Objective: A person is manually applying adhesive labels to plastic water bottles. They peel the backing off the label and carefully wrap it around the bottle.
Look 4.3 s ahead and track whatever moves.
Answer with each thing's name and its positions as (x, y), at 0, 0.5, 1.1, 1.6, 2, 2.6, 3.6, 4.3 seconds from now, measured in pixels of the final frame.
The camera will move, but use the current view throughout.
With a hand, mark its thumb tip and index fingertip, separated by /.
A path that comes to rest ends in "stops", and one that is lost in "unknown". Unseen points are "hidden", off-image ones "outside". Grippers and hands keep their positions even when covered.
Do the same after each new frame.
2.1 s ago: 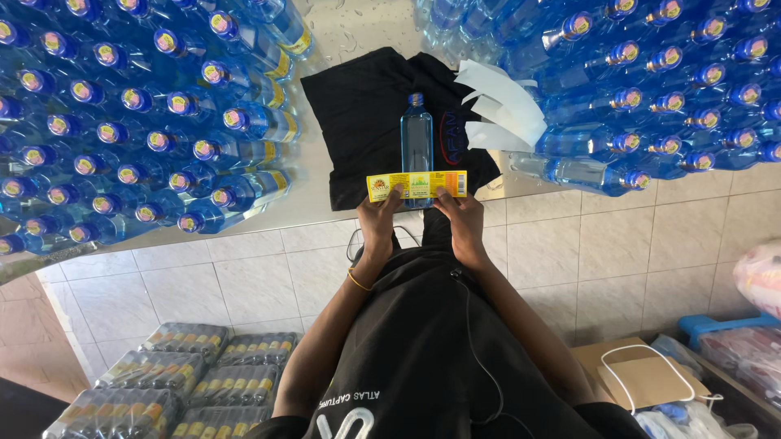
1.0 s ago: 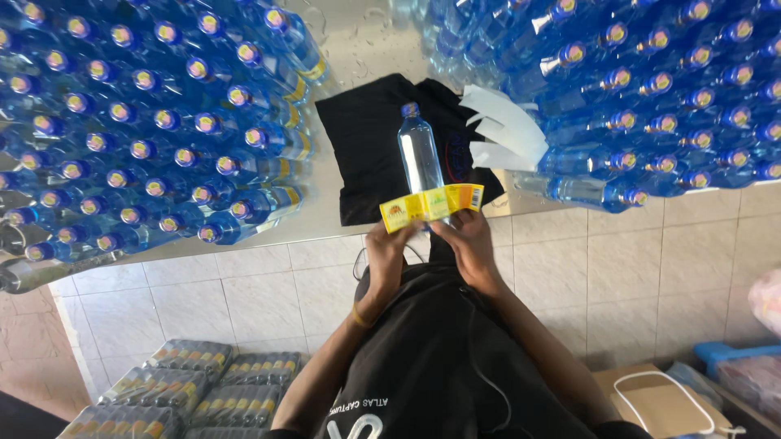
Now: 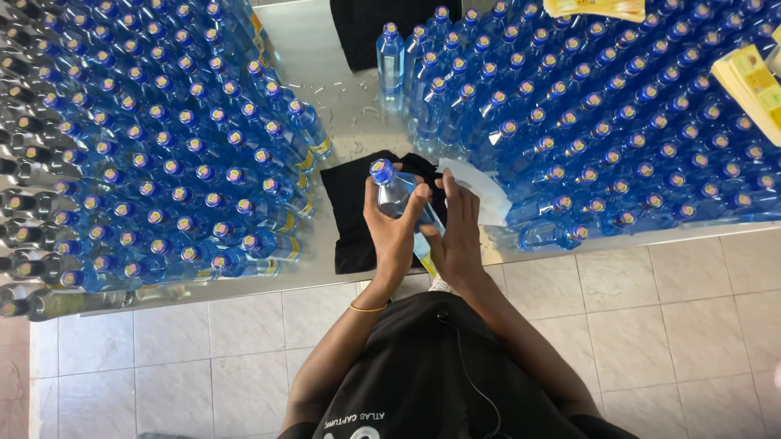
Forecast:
blue plastic water bottle: (404, 204) (404, 206) (429, 202) (446, 190) (448, 183) (430, 184) (334, 169) (309, 175)
yellow adhesive label: (425, 252) (432, 237) (442, 231) (444, 247) (441, 239) (415, 231) hidden hidden
black cloth: (366, 217) (366, 217) (366, 217) (366, 217) (366, 217) (366, 217) (366, 217) (401, 205)
left hand: (428, 193)/(399, 171) (404, 171)/(381, 158) (429, 187)/(409, 149) (424, 235)/(411, 195) (434, 232)/(416, 192) (419, 246)/(394, 206) (382, 204)/(360, 182) (399, 237)/(372, 208)
right hand: (424, 239)/(448, 179) (424, 259)/(445, 213) (437, 217)/(437, 181) (479, 196)/(426, 204) (470, 199)/(454, 194) (432, 202)/(433, 178) (305, 185)/(330, 157) (427, 208)/(433, 192)

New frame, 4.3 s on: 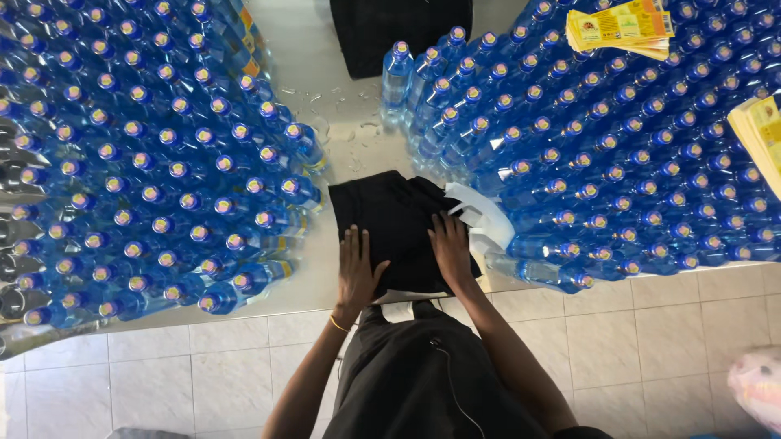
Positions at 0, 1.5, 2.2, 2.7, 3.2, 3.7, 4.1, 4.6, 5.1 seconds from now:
blue plastic water bottle: hidden (406, 152) (443, 236) stops
yellow adhesive label: hidden outside outside (481, 250) (421, 288) (429, 299) (482, 306) (490, 272) (502, 274)
black cloth: (400, 232) (420, 233) stops
left hand: (397, 263)/(368, 231) (410, 153)/(375, 145) (459, 218)/(422, 199) (436, 248)/(451, 239) (407, 273)/(410, 271) (442, 307)/(436, 289) (490, 323)/(490, 304) (457, 272)/(467, 268) (420, 268)/(424, 254)
right hand: (427, 233)/(433, 216) outside outside (501, 273)/(504, 257) (445, 282)/(444, 266) (452, 300)/(450, 290) (486, 311)/(483, 306) (524, 289)/(521, 283) (527, 258)/(524, 247)

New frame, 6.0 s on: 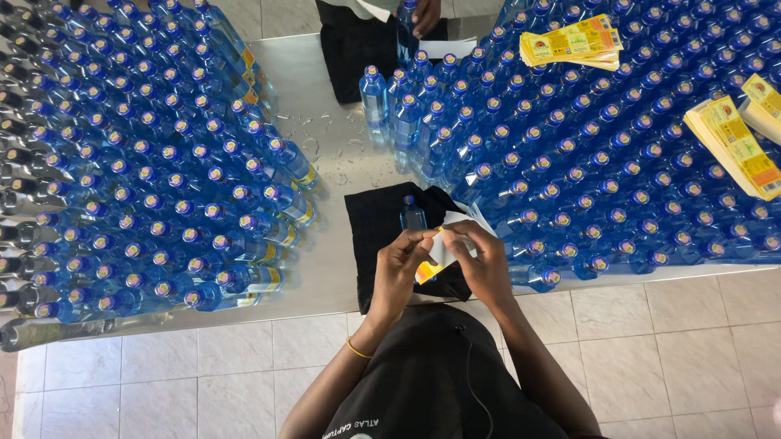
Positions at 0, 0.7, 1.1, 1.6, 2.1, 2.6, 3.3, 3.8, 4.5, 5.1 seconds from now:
yellow adhesive label: (433, 256) (373, 247) (331, 247) (382, 249) (405, 238) (433, 240) (384, 275) (393, 270) (419, 262) (420, 262)
white backing strip: (454, 239) (473, 249) (487, 237) (450, 225) hidden hidden hidden hidden hidden hidden
left hand: (430, 247)/(437, 242) (321, 259)/(327, 245) (313, 257)/(319, 245) (366, 252)/(371, 242) (400, 246)/(398, 232) (392, 263)/(379, 248) (368, 275)/(371, 268) (379, 273)/(378, 267) (409, 267)/(402, 273) (411, 267)/(407, 277)
right hand: (451, 240)/(442, 239) (528, 236)/(518, 236) (506, 231)/(507, 231) (469, 246)/(463, 235) (408, 263)/(417, 246) (447, 246)/(446, 242) (442, 244)/(439, 233) (458, 262)/(438, 263) (434, 270)/(439, 273) (436, 270)/(442, 270)

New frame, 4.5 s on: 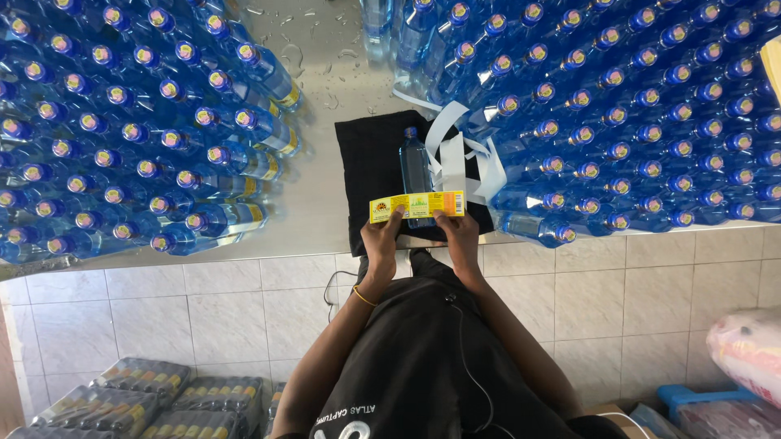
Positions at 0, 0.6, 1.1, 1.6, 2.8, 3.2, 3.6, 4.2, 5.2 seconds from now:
blue plastic water bottle: (416, 174) (416, 174) (416, 174) (417, 174) (378, 195) (372, 188) (381, 187) (451, 181) (446, 158)
yellow adhesive label: (417, 206) (417, 205) (418, 206) (423, 204) (402, 266) (406, 238) (411, 230) (425, 244) (423, 226)
left hand: (406, 212)/(398, 217) (408, 212)/(402, 222) (410, 211)/(402, 220) (417, 208)/(407, 217) (381, 198)/(375, 159) (387, 170)/(360, 151) (367, 161)/(347, 142) (394, 221)/(395, 179) (435, 240)/(408, 193)
right hand: (433, 216)/(438, 218) (434, 216)/(440, 214) (435, 215)/(441, 211) (415, 225)/(444, 211) (393, 234)/(412, 170) (393, 241)/(435, 169) (409, 267)/(422, 204) (486, 192)/(429, 196) (447, 187)/(468, 158)

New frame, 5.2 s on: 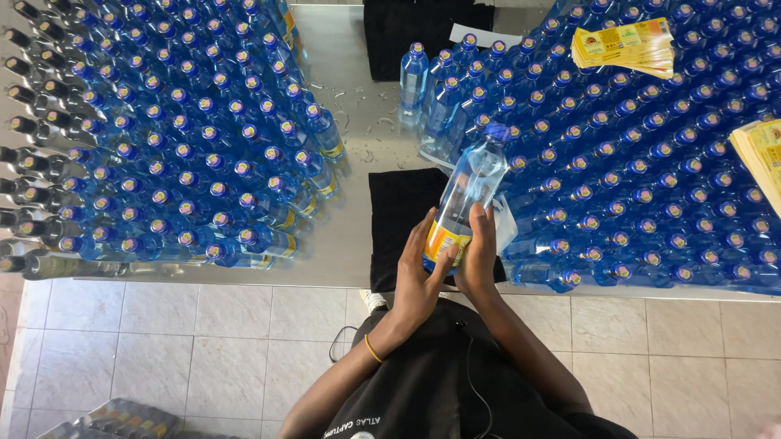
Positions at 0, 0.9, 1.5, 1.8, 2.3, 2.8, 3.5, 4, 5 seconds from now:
blue plastic water bottle: (467, 198) (300, 224) (292, 199) stops
bunch of white backing strips: (503, 222) (503, 222) (503, 222) (503, 222) (463, 213) (479, 209) (457, 200) (466, 209) (512, 246)
left hand: (457, 254)/(435, 216) (337, 286)/(353, 297) (432, 246)/(425, 207) (402, 278)/(405, 230) (413, 224)/(407, 199) (443, 220)/(438, 191) (432, 214)/(440, 206) (432, 153)/(440, 138) (475, 273)/(465, 277)
right hand: (470, 206)/(486, 193) (284, 243)/(296, 206) (450, 274)/(456, 265) (441, 281)/(437, 261) (417, 239)/(409, 217) (474, 250)/(469, 232) (476, 226)/(470, 194) (482, 226)/(486, 218) (483, 229)/(491, 228)

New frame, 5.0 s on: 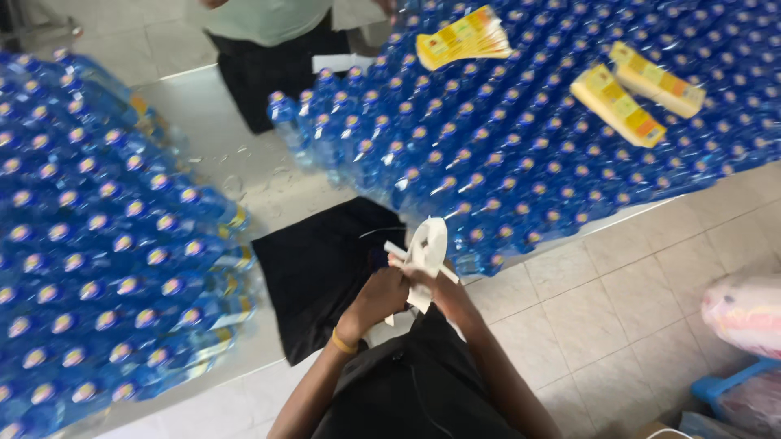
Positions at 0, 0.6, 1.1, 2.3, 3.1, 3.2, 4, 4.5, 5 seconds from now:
bunch of white backing strips: (422, 259) (728, 86) (719, 55) hidden hidden hidden hidden hidden hidden
blue plastic water bottle: hidden hidden hidden (340, 145) (339, 274) (351, 280) (361, 304) stops
yellow adhesive label: hidden hidden hidden (632, 93) (398, 268) (378, 268) (361, 274) (378, 270) (381, 276)
left hand: (407, 290)/(401, 297) (592, 226)/(561, 207) (452, 252)/(448, 230) (340, 164)/(310, 129) (346, 246)/(328, 242) (358, 256)/(338, 249) (342, 275)/(337, 271) (364, 280)/(368, 273) (365, 274)/(371, 273)
right hand: (385, 259)/(397, 250) (721, 90)/(773, 66) (698, 71)/(753, 33) (659, 104)/(660, 96) (418, 284)/(420, 274) (395, 278)/(394, 270) (411, 269)/(400, 258) (374, 288)/(377, 256) (377, 288)/(369, 266)

